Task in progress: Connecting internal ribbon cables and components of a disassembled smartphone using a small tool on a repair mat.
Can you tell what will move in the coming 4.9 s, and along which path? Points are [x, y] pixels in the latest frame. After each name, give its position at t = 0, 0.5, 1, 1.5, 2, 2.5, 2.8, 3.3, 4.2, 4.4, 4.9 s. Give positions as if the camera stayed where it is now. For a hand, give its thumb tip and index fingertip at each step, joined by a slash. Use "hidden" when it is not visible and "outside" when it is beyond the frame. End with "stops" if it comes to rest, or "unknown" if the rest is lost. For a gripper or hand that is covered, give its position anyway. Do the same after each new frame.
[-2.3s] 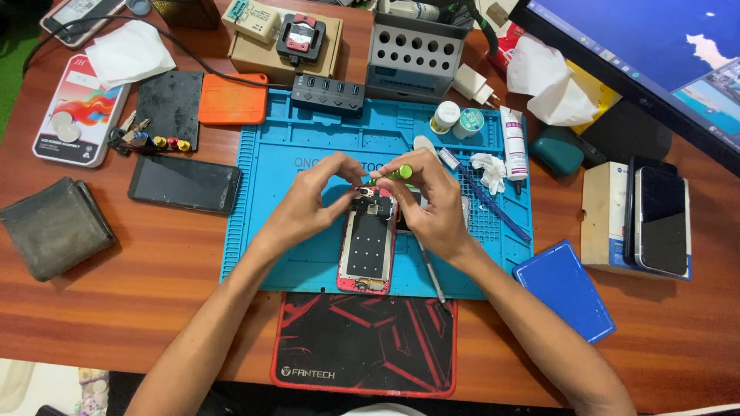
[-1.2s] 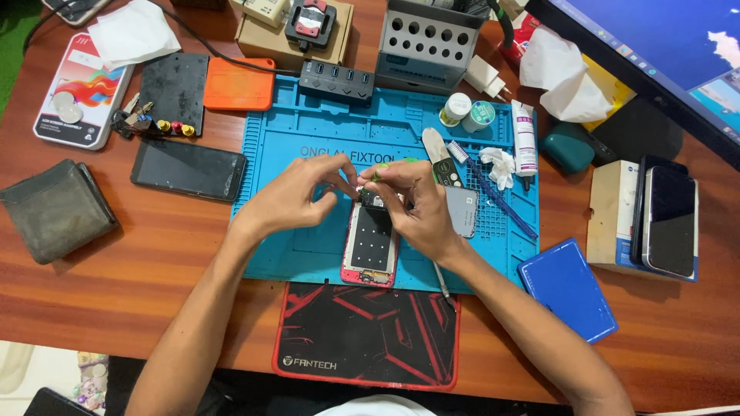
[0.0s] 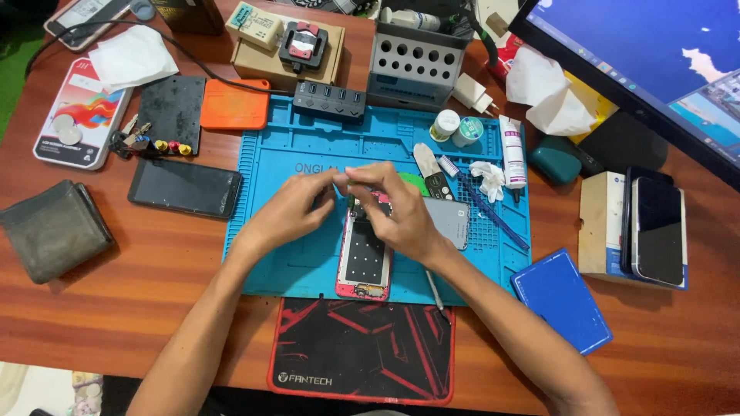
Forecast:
green precision screwdriver: [350, 188] [352, 191] [353, 189] [400, 168] [450, 145] [435, 156] [439, 164] [452, 198] [433, 223] stops
left hand: [329, 197]/[347, 191] [333, 193]/[341, 189] [310, 172]/[320, 170] [330, 185]/[334, 183] [375, 228]/[371, 220] [378, 223]/[369, 223] [377, 222]/[372, 221] [381, 219]/[381, 196] stops
right hand: [349, 192]/[349, 177] [349, 193]/[347, 178] [352, 194]/[349, 179] [343, 204]/[342, 186] [448, 129]/[467, 95] [429, 146]/[438, 110] [439, 158]/[445, 121] [456, 198]/[463, 186] [438, 224]/[451, 218] stops

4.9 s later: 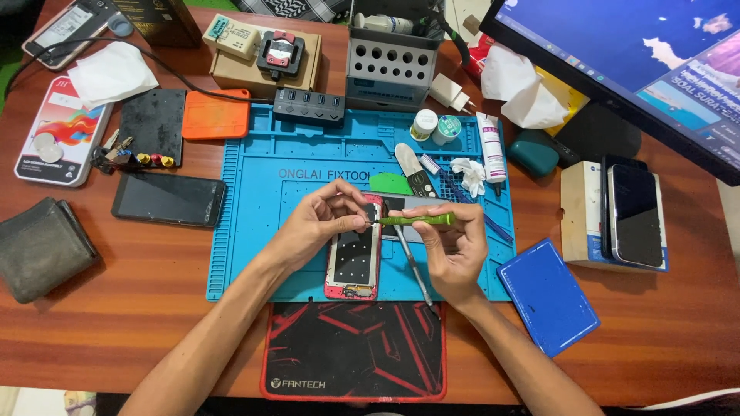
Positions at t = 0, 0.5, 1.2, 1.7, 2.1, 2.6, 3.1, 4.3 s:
green precision screwdriver: [416, 220] [409, 216] [402, 214] [381, 213] [389, 198] [390, 201] [398, 196] [402, 200]
left hand: [365, 222]/[364, 200] [370, 223]/[370, 198] [355, 229]/[394, 195] [353, 225]/[385, 190] [353, 227]/[384, 194] [354, 223]/[383, 190] [358, 223]/[379, 190] [367, 227]/[386, 193]
right hand: [417, 220]/[431, 215] [409, 218]/[419, 208] [401, 219]/[399, 206] [383, 215]/[390, 203] [396, 199]/[401, 181] [398, 200]/[403, 184] [405, 200]/[415, 181] [410, 203]/[425, 184]

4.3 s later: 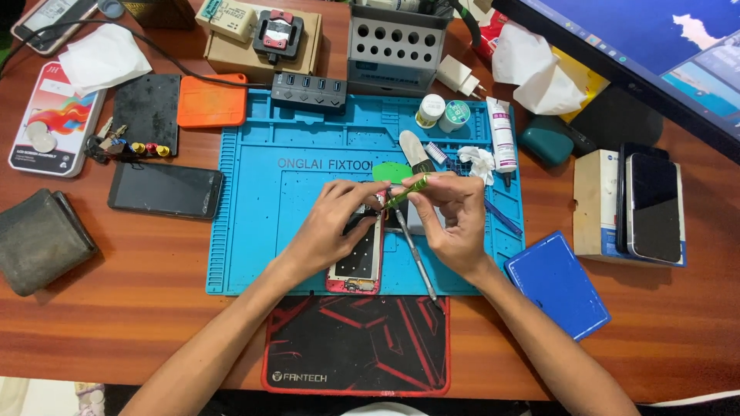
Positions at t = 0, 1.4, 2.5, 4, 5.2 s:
red disassembled smartphone: [356, 242] [356, 242] [355, 242] [363, 240] [367, 231]
green precision screwdriver: [406, 192] [400, 203] [398, 203] [392, 202] [450, 206]
left hand: [370, 219]/[390, 184] [370, 217]/[393, 179] [368, 217]/[389, 175] [394, 242]/[344, 185] [377, 266]/[341, 205]
right hand: [414, 195]/[430, 176] [397, 210]/[408, 199] [393, 208]/[406, 198] [389, 205]/[399, 195] [422, 218]/[431, 196]

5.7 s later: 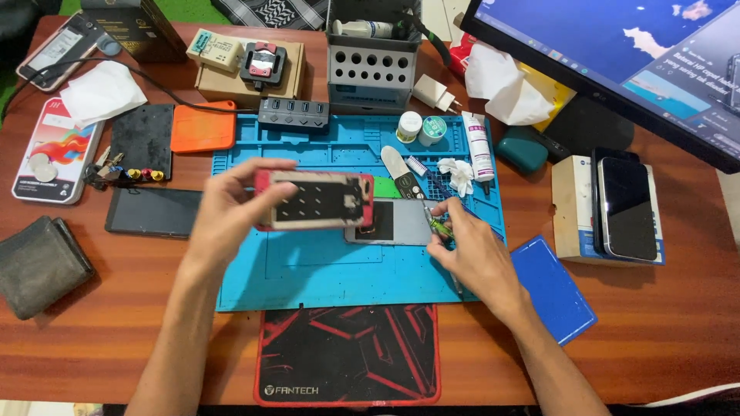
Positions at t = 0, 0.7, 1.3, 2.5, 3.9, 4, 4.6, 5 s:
red disassembled smartphone: [314, 200] [343, 239] [359, 248] stops
green precision screwdriver: [441, 229] [443, 214] [433, 209] [411, 164] [395, 182] stops
silver metal pry tool: [445, 250] [432, 228] hidden [465, 259] hidden hidden hidden hidden
left hand: [301, 193]/[300, 160] [351, 201]/[349, 188] [350, 158]/[349, 154] [362, 194]/[353, 177] [359, 202]/[349, 191] stops
right hand: [437, 241]/[435, 216] [429, 224]/[436, 210] [434, 215]/[425, 202] [406, 170]/[401, 153] [393, 184]/[394, 172] [393, 183]/[392, 172] stops

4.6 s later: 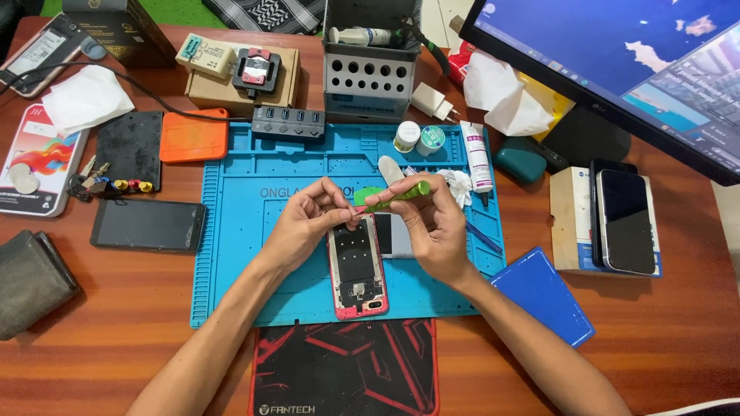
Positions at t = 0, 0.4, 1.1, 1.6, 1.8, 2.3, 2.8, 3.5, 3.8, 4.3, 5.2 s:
green precision screwdriver: [397, 198] [396, 200] [394, 202] [385, 196] [382, 197] [376, 201] [379, 194] [380, 197] [377, 203] [387, 191] [422, 163]
left hand: [352, 212]/[346, 206] [353, 214]/[346, 207] [360, 216]/[353, 205] [340, 228]/[372, 202] [341, 229]/[374, 201] [343, 229]/[373, 196] [358, 231]/[351, 202] [361, 233]/[349, 210] [364, 233]/[352, 211] [369, 230]/[354, 211] [358, 161]/[357, 162]
right hand: [397, 200]/[392, 192] [391, 201]/[389, 193] [386, 204]/[398, 195] [380, 204]/[387, 194] [379, 206]/[385, 197] [375, 211]/[380, 201] [382, 198]/[384, 180] [376, 200]/[378, 185] [382, 201]/[386, 191] [384, 196]/[391, 184] [419, 169]/[438, 136]

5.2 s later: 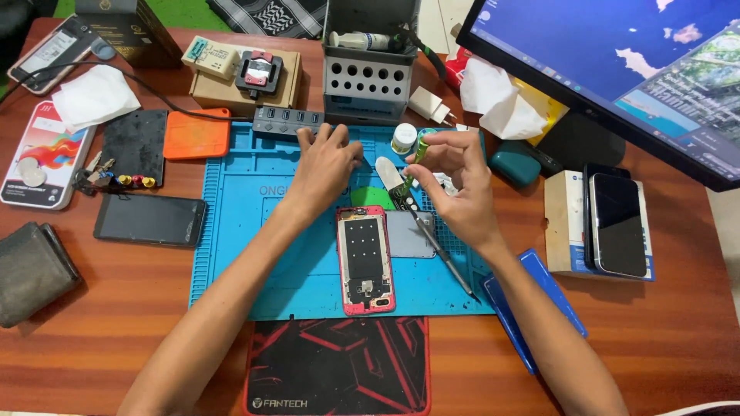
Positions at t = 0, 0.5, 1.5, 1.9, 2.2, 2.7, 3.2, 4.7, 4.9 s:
green precision screwdriver: [415, 162] [408, 170] [377, 210] [379, 204] [369, 204] [369, 201] [374, 200] [349, 212] [348, 214]
left hand: [356, 162]/[355, 163] [334, 172]/[331, 171] [349, 232]/[341, 215] [348, 228]/[343, 221] [342, 220]/[339, 216] [339, 218]/[340, 211] [339, 220]/[340, 215] [328, 235]/[346, 202] [343, 239]/[342, 199]
right hand: [412, 168]/[430, 135] [406, 174]/[423, 144] [379, 218]/[407, 191] [380, 208]/[407, 184] [373, 207]/[399, 188] [374, 203]/[397, 183] [382, 205]/[406, 187] [349, 214]/[360, 204] [343, 215]/[354, 205]

